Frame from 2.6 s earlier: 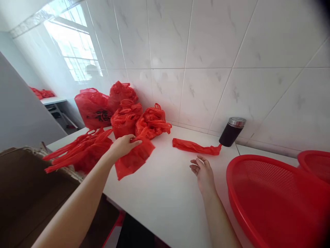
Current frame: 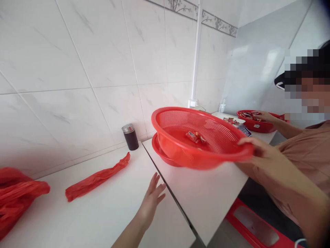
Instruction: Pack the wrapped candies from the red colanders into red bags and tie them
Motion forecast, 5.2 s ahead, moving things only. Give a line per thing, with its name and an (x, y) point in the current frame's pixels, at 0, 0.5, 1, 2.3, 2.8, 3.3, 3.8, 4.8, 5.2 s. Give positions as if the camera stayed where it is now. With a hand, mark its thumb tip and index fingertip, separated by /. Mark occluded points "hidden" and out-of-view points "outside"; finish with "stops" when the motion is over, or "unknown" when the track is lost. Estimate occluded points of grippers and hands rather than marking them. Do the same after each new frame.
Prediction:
red plastic bag: (97, 180) (98, 184) (112, 213) outside outside outside outside outside outside
red colander: hidden hidden (201, 181) (142, 171) stops
red, yellow and white wrapped candies: hidden (133, 182) (133, 182) (133, 182) (133, 182) (133, 182) (133, 182) (133, 182) (138, 174)
left hand: (161, 182)/(155, 172) (98, 192)/(98, 183) (96, 219)/(106, 223) outside outside outside/(51, 239) outside outside outside

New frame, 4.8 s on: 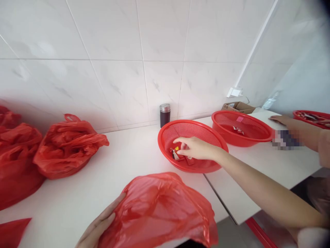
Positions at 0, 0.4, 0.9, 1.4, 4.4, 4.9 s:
red plastic bag: (160, 212) (159, 195) (153, 212) (148, 203) (152, 197) (139, 210)
red, yellow and white wrapped candies: (176, 153) (175, 149) (151, 194) (166, 191) (167, 194) (167, 194)
red candy packet with round label: (190, 161) (190, 161) (190, 161) (190, 161) (179, 140) hidden
left hand: (113, 211)/(121, 197) (129, 208)/(127, 190) (132, 217)/(132, 191) (120, 208)/(111, 187) (121, 217)/(120, 215) unknown
right hand: (179, 154)/(174, 146) (175, 154)/(173, 147) (154, 207)/(150, 191) (186, 205)/(158, 176) (170, 148)/(170, 142) (169, 191)/(178, 181)

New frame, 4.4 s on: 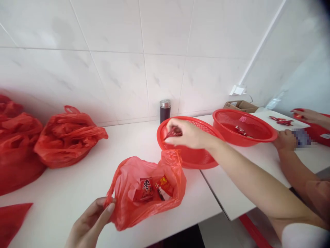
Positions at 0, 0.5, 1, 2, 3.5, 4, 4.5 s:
red plastic bag: (147, 189) (133, 200) (110, 198) (99, 207) (112, 193) (115, 190) (125, 206)
right hand: (167, 142)/(167, 136) (163, 183)/(173, 175) (165, 126)/(163, 129) (108, 193)/(93, 185) (123, 178)/(121, 179) (130, 175)/(127, 178) (115, 171)/(128, 176)

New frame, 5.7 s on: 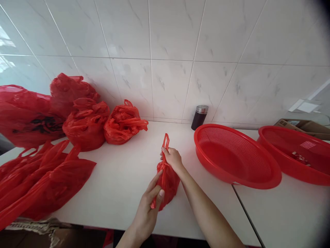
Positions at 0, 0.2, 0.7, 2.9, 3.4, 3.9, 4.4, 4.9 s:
red plastic bag: (168, 182) (168, 180) (164, 178) hidden (78, 191) (95, 150) stops
bundle of red plastic bags: (124, 123) (124, 123) (124, 123) (124, 123) (124, 123) (127, 122) (132, 119) (151, 136)
left hand: (163, 189)/(162, 205) (158, 185)/(158, 200) (150, 164)/(154, 164) (140, 154)/(136, 155) (81, 172)/(75, 167) (128, 129)/(128, 125) (130, 105)/(126, 103) (142, 128)/(144, 118)
right hand: (163, 147)/(161, 156) (166, 144)/(165, 154) (163, 152)/(164, 156) (173, 146)/(172, 147) (167, 151)/(166, 151) (164, 155)/(163, 155) (164, 153)/(162, 154) (152, 148)/(162, 130)

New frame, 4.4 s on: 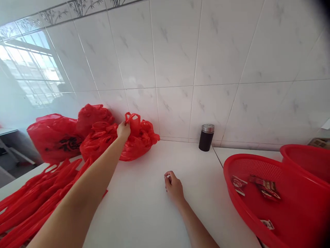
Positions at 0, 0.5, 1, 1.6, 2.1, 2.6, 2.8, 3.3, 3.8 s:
bundle of red plastic bags: (138, 139) (152, 159) (157, 160) (169, 161) (166, 161) (134, 149) (133, 146) stops
red plastic bag: hidden hidden hidden hidden hidden (187, 148) (199, 154) (182, 191) outside
left hand: (136, 127)/(133, 125) (143, 150)/(146, 140) (152, 162)/(159, 149) (160, 164)/(167, 146) (156, 154)/(163, 144) (135, 144)/(138, 134) (151, 154)/(156, 145) (179, 178)/(168, 158) (168, 202)/(165, 212)
right hand: (166, 178)/(164, 178) (152, 172)/(163, 152) (161, 164)/(162, 149) (190, 161)/(184, 156) (170, 175)/(165, 167) (196, 166)/(199, 157) (194, 169)/(195, 160) (189, 230)/(173, 217) (189, 223)/(179, 224)

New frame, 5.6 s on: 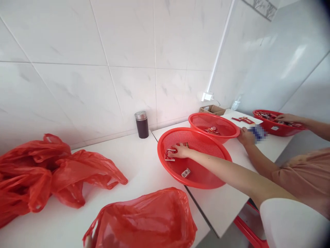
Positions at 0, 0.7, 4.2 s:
right hand: (169, 157)/(173, 146) (174, 152)/(172, 146) (157, 160)/(146, 162)

